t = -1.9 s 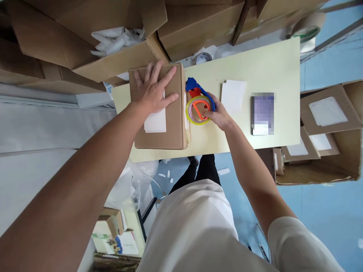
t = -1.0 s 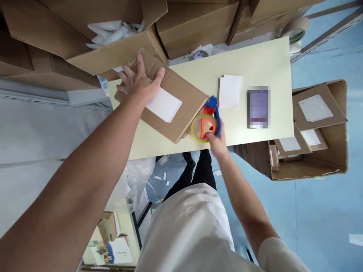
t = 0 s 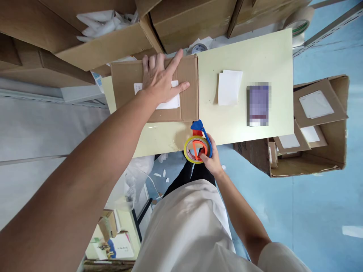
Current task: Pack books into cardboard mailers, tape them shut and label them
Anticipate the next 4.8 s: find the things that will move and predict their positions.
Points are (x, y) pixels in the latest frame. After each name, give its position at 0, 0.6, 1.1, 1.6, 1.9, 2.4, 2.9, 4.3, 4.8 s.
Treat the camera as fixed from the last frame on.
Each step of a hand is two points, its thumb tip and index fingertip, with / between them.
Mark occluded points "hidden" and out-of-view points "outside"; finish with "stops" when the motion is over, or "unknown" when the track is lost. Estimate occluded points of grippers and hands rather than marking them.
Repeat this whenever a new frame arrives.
brown cardboard mailer: (156, 89) (155, 99) (155, 98) (135, 97) (148, 99) (147, 103) (148, 107) (153, 108) (159, 108)
blue and orange tape dispenser: (198, 144) (202, 86) (207, 137) (186, 136) (203, 91) (206, 108) (188, 158) hidden hidden
left hand: (187, 94)/(179, 54) (179, 97)/(171, 59) (180, 90)/(175, 62) (148, 73)/(121, 51) (144, 95)/(104, 70) (175, 107)/(164, 74) (174, 104)/(160, 76) (138, 136)/(116, 130) (145, 141)/(144, 134)
right hand: (201, 157)/(206, 136) (207, 90)/(204, 76) (210, 148)/(210, 126) (188, 147)/(194, 127) (203, 100)/(202, 88) (211, 119)/(209, 100) (197, 159)/(184, 142) unknown

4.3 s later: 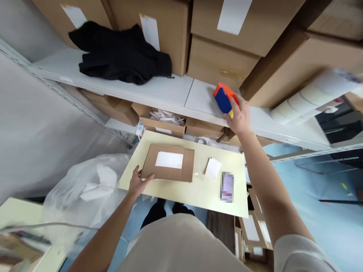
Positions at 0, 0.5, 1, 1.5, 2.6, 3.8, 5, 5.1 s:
brown cardboard mailer: (168, 162) (170, 163) (170, 165) (177, 173) stops
white shipping label: (213, 168) (213, 168) (213, 168) (213, 168) (213, 168) (215, 169) (217, 155) (215, 153)
left hand: (151, 175)/(138, 165) (151, 181)/(150, 176) (147, 174)/(147, 177) (155, 173)/(150, 179) (153, 178)/(148, 165) (214, 171)/(212, 174) (216, 154)/(216, 154) (218, 153)/(218, 149)
right hand: (225, 116)/(228, 101) (193, 185)/(195, 173) (185, 185)/(189, 180) (198, 180)/(199, 181) (196, 187)/(199, 178) (216, 172)/(215, 172) (224, 161)/(221, 162) (223, 159)/(219, 161)

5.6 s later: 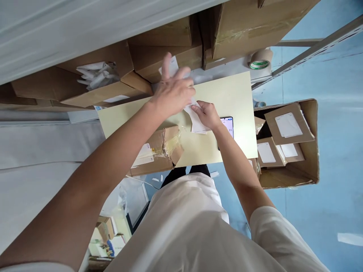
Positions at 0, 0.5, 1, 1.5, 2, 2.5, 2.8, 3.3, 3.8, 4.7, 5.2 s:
white shipping label: (192, 108) (183, 107) (168, 94) (109, 194) (65, 233) (87, 210) (49, 243) outside outside outside outside
left hand: (189, 96)/(190, 100) (190, 97)/(188, 101) (172, 80)/(172, 82) (116, 198)/(126, 174) (96, 210)/(101, 202) (101, 194)/(104, 178) (73, 236)/(80, 209) outside/(73, 251) outside/(85, 245) (72, 263)/(87, 256) (76, 249)/(84, 243)
right hand: (192, 106)/(194, 112) (193, 106)/(192, 114) (194, 110)/(202, 93) (140, 178)/(164, 147) (93, 211)/(88, 200) (105, 198)/(107, 186) (100, 214)/(88, 207) (101, 244)/(81, 242) (109, 238)/(88, 238) (71, 271)/(82, 259) outside/(99, 251)

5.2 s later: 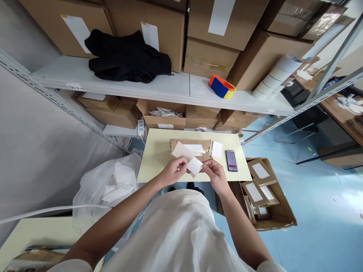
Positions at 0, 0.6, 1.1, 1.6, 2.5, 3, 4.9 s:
brown cardboard mailer: (191, 152) (191, 152) (191, 152) (191, 152) (191, 152) (192, 150) (296, 183)
white shipping label: (195, 165) (200, 161) (210, 142) (205, 140) (203, 157) (194, 149) (296, 180)
label backing paper: (181, 152) (181, 157) (161, 127) hidden hidden hidden hidden
left hand: (189, 166)/(186, 170) (171, 152)/(169, 155) (156, 124)/(155, 126) (172, 121)/(170, 117) (189, 159)/(187, 162) (182, 150)/(176, 142) unknown
right hand: (203, 165)/(203, 168) (215, 166)/(214, 168) (223, 158)/(223, 160) (212, 153)/(212, 157) (211, 157)/(211, 160) (202, 151)/(202, 146) (310, 207)/(317, 207)

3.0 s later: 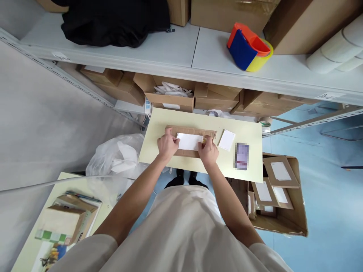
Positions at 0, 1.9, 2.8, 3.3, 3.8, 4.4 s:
brown cardboard mailer: (190, 141) (277, 193) (294, 216) stops
white shipping label: (189, 142) (265, 184) (292, 213) stops
right hand: (202, 144)/(204, 138) (334, 255)/(347, 253) (276, 186)/(278, 175) (124, 198)/(118, 178) (105, 222)/(98, 222) (78, 269)/(78, 263)

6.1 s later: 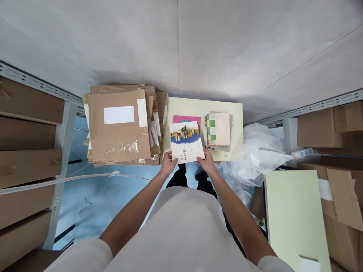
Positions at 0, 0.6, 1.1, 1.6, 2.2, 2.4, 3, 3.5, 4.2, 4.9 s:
white book with blue cityscape cover: (186, 142) (242, 172) (329, 248) (339, 268) (350, 269) outside outside outside outside outside
left hand: (177, 158)/(172, 153) (226, 163)/(225, 160) (320, 240)/(305, 230) (322, 255)/(311, 241) (324, 245)/(311, 230) (331, 249)/(316, 231) outside/(360, 270) outside/(351, 259) outside/(343, 255) outside/(346, 259)
right hand: (198, 157)/(201, 147) (271, 181)/(272, 171) outside/(340, 263) outside outside outside outside outside outside outside

